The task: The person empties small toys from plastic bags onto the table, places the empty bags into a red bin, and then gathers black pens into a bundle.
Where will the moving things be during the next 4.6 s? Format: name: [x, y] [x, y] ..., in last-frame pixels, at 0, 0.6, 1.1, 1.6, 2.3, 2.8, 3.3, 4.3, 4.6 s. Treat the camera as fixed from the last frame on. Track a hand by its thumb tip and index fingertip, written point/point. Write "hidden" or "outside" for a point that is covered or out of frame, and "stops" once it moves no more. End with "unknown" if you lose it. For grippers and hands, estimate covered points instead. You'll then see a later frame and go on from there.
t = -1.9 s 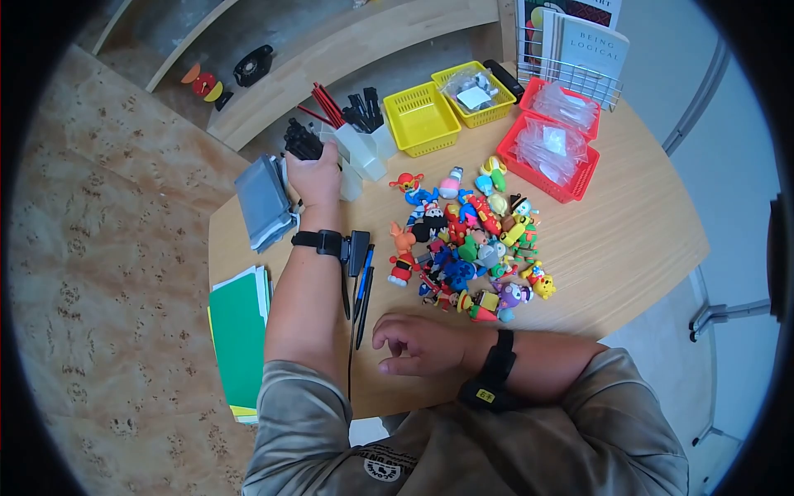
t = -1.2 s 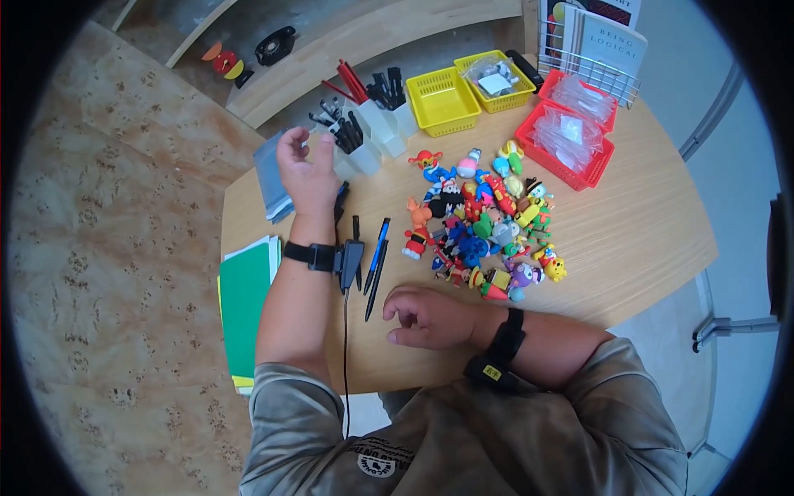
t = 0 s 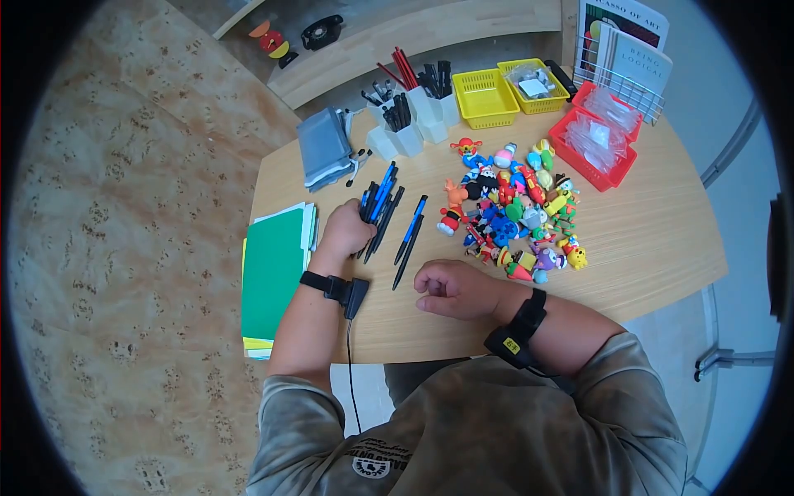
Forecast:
bunch of blue pens: [381, 198] [391, 205] [391, 205] [391, 205] [398, 190] [401, 194] [397, 197] [393, 212] [385, 223]
left hand: [372, 230]/[362, 214] [369, 227]/[364, 224] [358, 207]/[354, 204] [370, 224]/[364, 226] [398, 204]/[388, 205] [395, 212]/[387, 209] [395, 215]/[386, 213] [410, 217]/[407, 210] [406, 221]/[399, 214]

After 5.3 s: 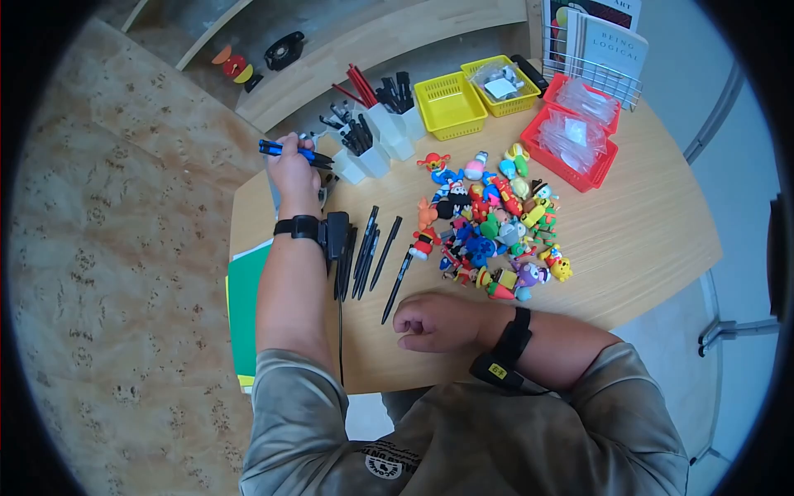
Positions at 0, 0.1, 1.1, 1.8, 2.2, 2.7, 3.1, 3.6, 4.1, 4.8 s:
bunch of blue pens: [295, 154] [312, 153] [324, 165] stops
bundle of black pens: [367, 253] [367, 253] [367, 266] [354, 312] [391, 330] [399, 288] [364, 278] [324, 304] [318, 297] [328, 280]
left hand: [292, 134]/[292, 138] [305, 130]/[304, 135] [394, 277]/[348, 233] [376, 277]/[374, 269] [377, 283]/[372, 276] [371, 240]/[359, 234] [371, 232]/[362, 229] [386, 252]/[381, 249] [396, 260]/[393, 254] [403, 266]/[397, 256]
right hand: [403, 345]/[405, 333] [404, 343]/[408, 331] [403, 346]/[406, 333] [405, 336]/[408, 330] [400, 330]/[402, 328] [399, 304]/[401, 300] [400, 301]/[403, 292] [404, 294]/[405, 275] [405, 298]/[398, 263] [419, 289]/[411, 264]

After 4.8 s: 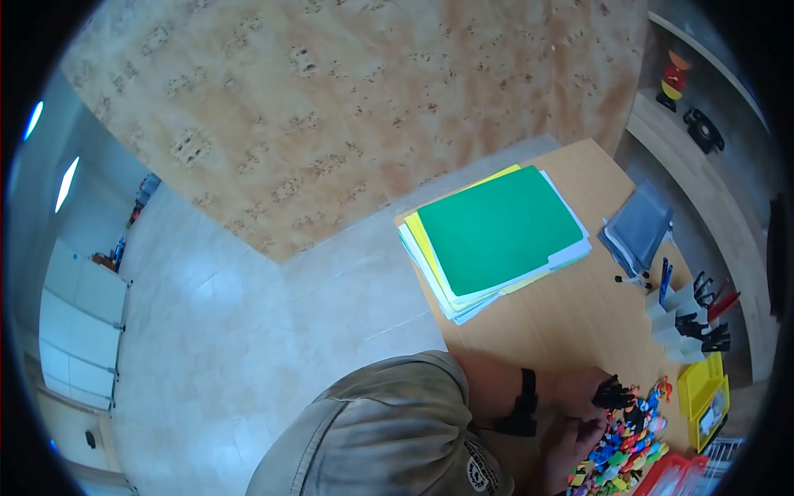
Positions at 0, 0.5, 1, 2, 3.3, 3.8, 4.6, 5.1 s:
bundle of black pens: [610, 394] [617, 392] [616, 388] [601, 409] [600, 409] [599, 408] [596, 406] [598, 397]
left hand: [599, 413]/[604, 400] [602, 412]/[615, 396] [606, 407]/[625, 399] [596, 428]/[605, 420] [603, 422]/[606, 413] [597, 433]/[604, 423] [597, 424]/[608, 410] [603, 412]/[613, 398]
right hand: [575, 422]/[595, 409] [570, 422]/[593, 406] [569, 416]/[595, 406] [585, 428]/[613, 421] [581, 431]/[604, 423] [572, 422]/[606, 412] stops

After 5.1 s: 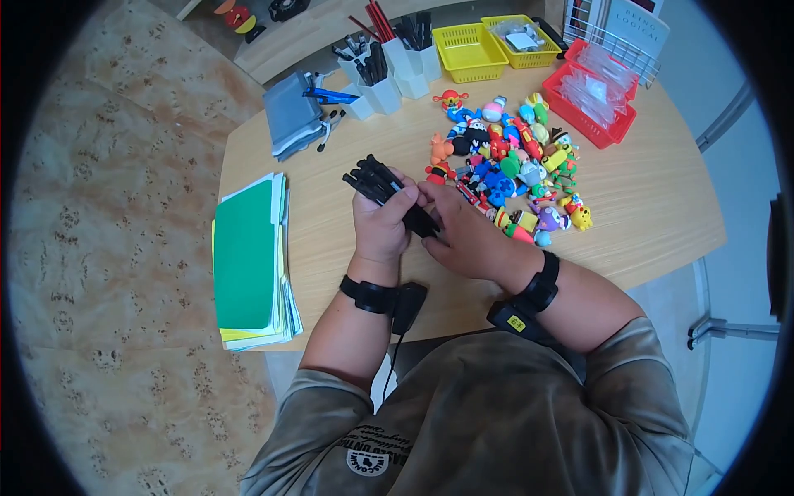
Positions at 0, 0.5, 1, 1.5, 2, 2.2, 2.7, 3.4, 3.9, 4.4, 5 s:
left hand: [412, 191]/[401, 176] [417, 193]/[405, 181] [416, 190]/[407, 178] [380, 174]/[377, 167] [387, 178]/[391, 166] [395, 180]/[395, 167] [393, 180]/[397, 167] [403, 183]/[401, 168] [401, 183]/[399, 169] [392, 176]/[390, 170] [393, 178]/[390, 170]
right hand: [430, 241]/[422, 187] [429, 241]/[425, 189] [431, 234]/[425, 188] [430, 245]/[417, 209] [427, 253]/[416, 214] [427, 254]/[417, 209] [432, 248]/[418, 209] [425, 245]/[419, 215] [428, 244]/[415, 214] [428, 241]/[412, 217] [419, 250]/[422, 217]

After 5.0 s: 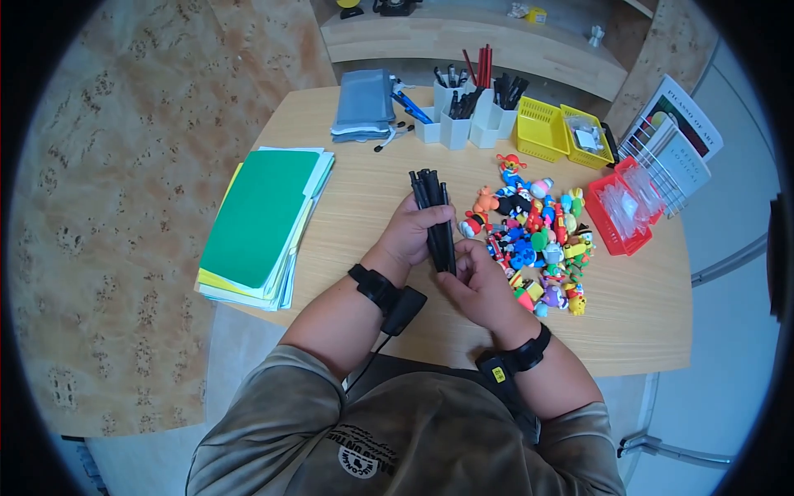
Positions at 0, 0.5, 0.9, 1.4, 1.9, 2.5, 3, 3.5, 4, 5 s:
left hand: [449, 209]/[447, 201] [448, 207]/[445, 197] [449, 207]/[445, 194] [448, 205]/[446, 196] [451, 206]/[448, 194] [439, 200]/[437, 188] [444, 202]/[440, 190] [443, 198]/[440, 192] [438, 199]/[440, 194] [432, 192]/[431, 187]
right hand: [441, 279]/[454, 252] [444, 274]/[453, 250] [443, 273]/[450, 250] [444, 272]/[449, 248] [453, 266]/[447, 248] [451, 265]/[447, 264] [449, 266]/[448, 265] [449, 266]/[454, 265] [454, 262]/[455, 270] [455, 260]/[456, 274]

